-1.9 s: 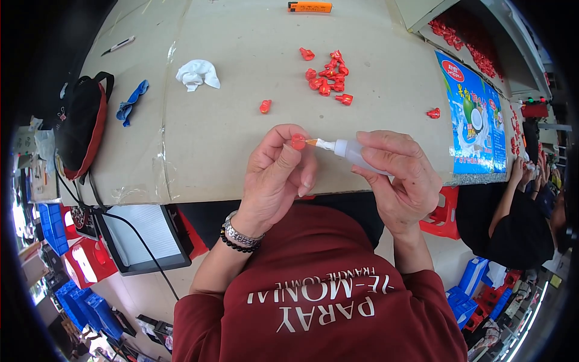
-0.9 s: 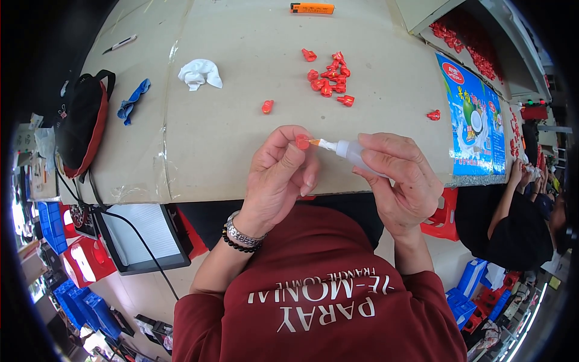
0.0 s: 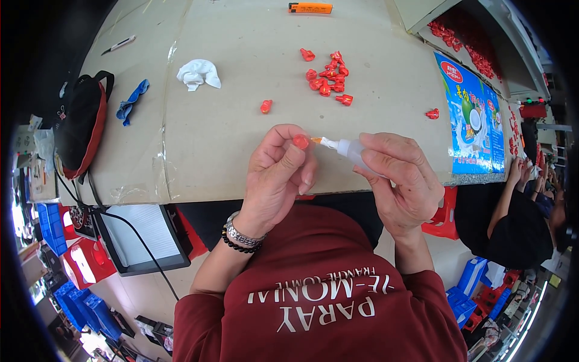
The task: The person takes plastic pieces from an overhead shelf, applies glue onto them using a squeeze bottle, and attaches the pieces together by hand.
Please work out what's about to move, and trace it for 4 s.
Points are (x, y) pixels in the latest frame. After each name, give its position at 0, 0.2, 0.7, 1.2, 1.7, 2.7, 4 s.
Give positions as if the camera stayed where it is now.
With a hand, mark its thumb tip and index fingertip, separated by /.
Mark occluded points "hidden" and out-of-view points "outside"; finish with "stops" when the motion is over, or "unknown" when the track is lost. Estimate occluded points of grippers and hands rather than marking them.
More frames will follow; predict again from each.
left hand: (298, 141)/(306, 139) (299, 141)/(304, 138) (297, 145)/(293, 131) (296, 143)/(290, 129) (285, 137)/(306, 135) (283, 135)/(311, 141) (293, 141)/(292, 128)

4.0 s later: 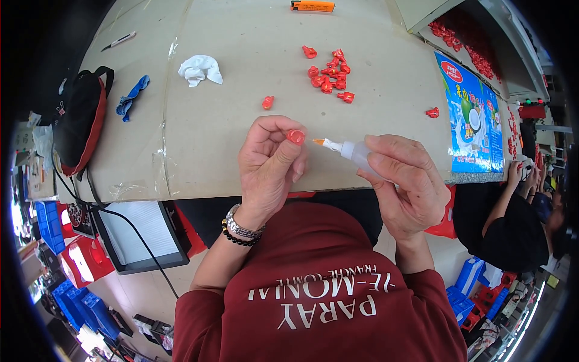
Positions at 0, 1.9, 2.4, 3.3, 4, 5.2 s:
translucent squeeze glue bottle: hidden (337, 110) (343, 143) (343, 145) (341, 146) (342, 138)
small red plastic piece: (295, 137) (264, 133) (286, 135) (295, 140) (297, 142) (293, 134)
small red plastic piece: (268, 102) (290, 115) (297, 133) (301, 141) (303, 141) (303, 135)
left hand: (296, 137)/(295, 124) (258, 137)/(261, 124) (284, 139)/(282, 128) (293, 145)/(292, 135) (295, 147)/(296, 136) (288, 138)/(289, 131)

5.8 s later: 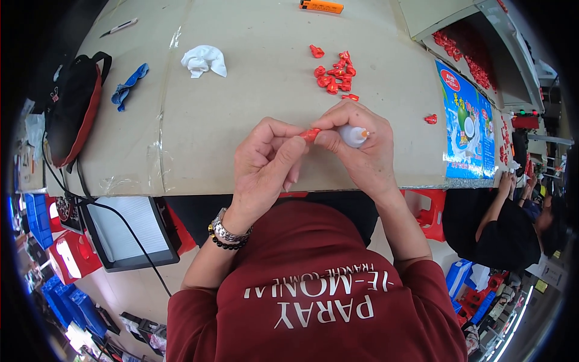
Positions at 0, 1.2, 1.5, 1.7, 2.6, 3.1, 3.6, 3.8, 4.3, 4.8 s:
translucent squeeze glue bottle: (353, 136) (353, 127) (352, 131) (352, 131) (360, 145) (357, 143) (361, 144) (360, 143) (357, 148) (357, 148)
left hand: (297, 138)/(300, 136) (291, 130)/(301, 146) (295, 131)/(303, 147) (297, 133)/(304, 145) (307, 144)/(300, 130) stops
right hand: (315, 137)/(320, 128) (317, 135)/(317, 126) (316, 137)/(319, 131) (316, 139)/(319, 133) (322, 142)/(326, 133) (323, 142)/(326, 137) (323, 143)/(328, 139) (322, 144)/(328, 140) (320, 148)/(324, 143) (320, 150)/(325, 143)

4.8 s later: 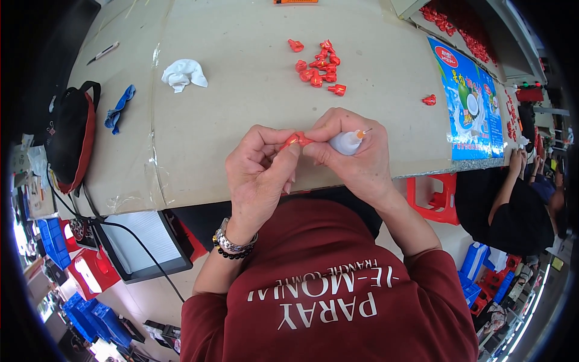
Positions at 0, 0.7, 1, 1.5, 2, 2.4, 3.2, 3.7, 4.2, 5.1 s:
translucent squeeze glue bottle: (346, 142) (349, 143) (354, 152) (355, 155) (348, 132) (346, 133) (347, 134) (348, 134) (343, 135) (447, 109)
small red plastic piece: (292, 139) (292, 141) (296, 146) (296, 146) (295, 138) (297, 135) (297, 136) (299, 138) (297, 135) (418, 101)
small red plastic piece: (305, 139) (306, 140) (308, 144) (309, 145) (306, 135) (310, 132) (309, 132) (311, 135) (310, 132) (426, 98)
left hand: (293, 145)/(293, 140) (295, 146)/(293, 139) (297, 152)/(292, 143) (297, 153)/(291, 142) (290, 144)/(293, 139) (291, 143)/(296, 136) (291, 145)/(293, 137) (293, 147)/(297, 139) (291, 145)/(292, 133) (287, 97)/(284, 73)
right hand: (308, 148)/(312, 140) (310, 148)/(314, 141) (310, 154)/(317, 145) (310, 154)/(318, 146) (310, 140)/(315, 135) (312, 138)/(316, 130) (309, 141)/(314, 131) (313, 142)/(315, 134) (312, 140)/(314, 130) (431, 102)/(432, 100)

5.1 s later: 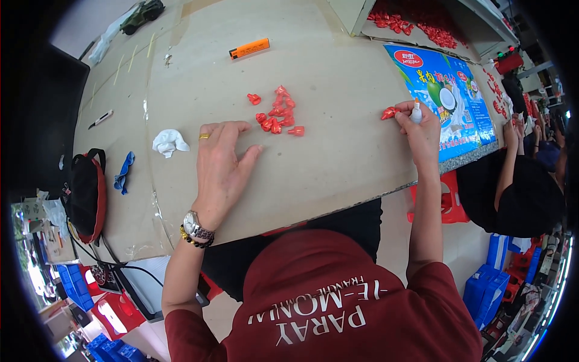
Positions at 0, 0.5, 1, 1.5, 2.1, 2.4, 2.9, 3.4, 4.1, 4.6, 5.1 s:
translucent squeeze glue bottle: (415, 114) (370, 123) (344, 122) (315, 165) (307, 178) (304, 180) stops
small red plastic piece: (386, 115) (378, 106) stops
small red plastic piece: (393, 110) (379, 101) stops
small red plastic piece: (261, 118) (264, 130) (258, 147) (253, 186) (250, 186) (253, 186) (254, 187) (255, 187) (252, 186) (253, 188) (248, 189)
small red plastic piece: (267, 125) (273, 132) (269, 145) stops
small red plastic piece: (276, 128) (286, 127) (280, 144) stops
left hand: (255, 149)/(246, 129) (275, 144)/(267, 122) (264, 154)/(259, 143) (241, 185)/(255, 176) (239, 189)/(257, 177) (240, 188)/(259, 178) unknown
right hand: (398, 113)/(399, 111) (349, 124)/(346, 116) (314, 131)/(312, 120) (306, 176)/(299, 155) (316, 182)/(313, 170) (317, 180)/(309, 173) unknown

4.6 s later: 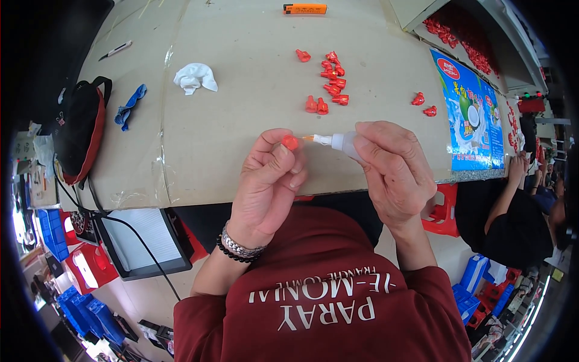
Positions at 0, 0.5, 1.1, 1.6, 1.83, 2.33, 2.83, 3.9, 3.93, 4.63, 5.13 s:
translucent squeeze glue bottle: (351, 145) (349, 147) (349, 148) (351, 147) (346, 148) (347, 148) (347, 150) (377, 75) (376, 72) (355, 74) (373, 111)
small red plastic piece: (290, 143) (286, 143) (283, 140) (284, 137) (288, 142) (290, 145) (287, 144) (266, 136) (266, 136) (269, 134) (284, 140)
small red plastic piece: (340, 71) (340, 71) (340, 71) (340, 71) (340, 71) (340, 71) (340, 71) (340, 71) (340, 71) (341, 71) (330, 118)
left hand: (285, 150)/(288, 133) (286, 150)/(279, 134) (282, 145)/(274, 131) (271, 135)/(292, 132) (268, 134)/(296, 141) (269, 136)/(295, 144) (266, 135)/(293, 143) (259, 141)/(267, 124) (259, 141)/(268, 124) (260, 138)/(270, 123) (280, 145)/(283, 127)
right hand: (363, 148)/(364, 140) (363, 152)/(364, 143) (362, 151)/(362, 143) (363, 154)/(365, 142) (359, 151)/(360, 144) (360, 152)/(361, 145) (363, 158)/(360, 145) (360, 78)/(362, 77) (360, 75)/(361, 74) (348, 76)/(349, 68) (336, 115)/(338, 108)

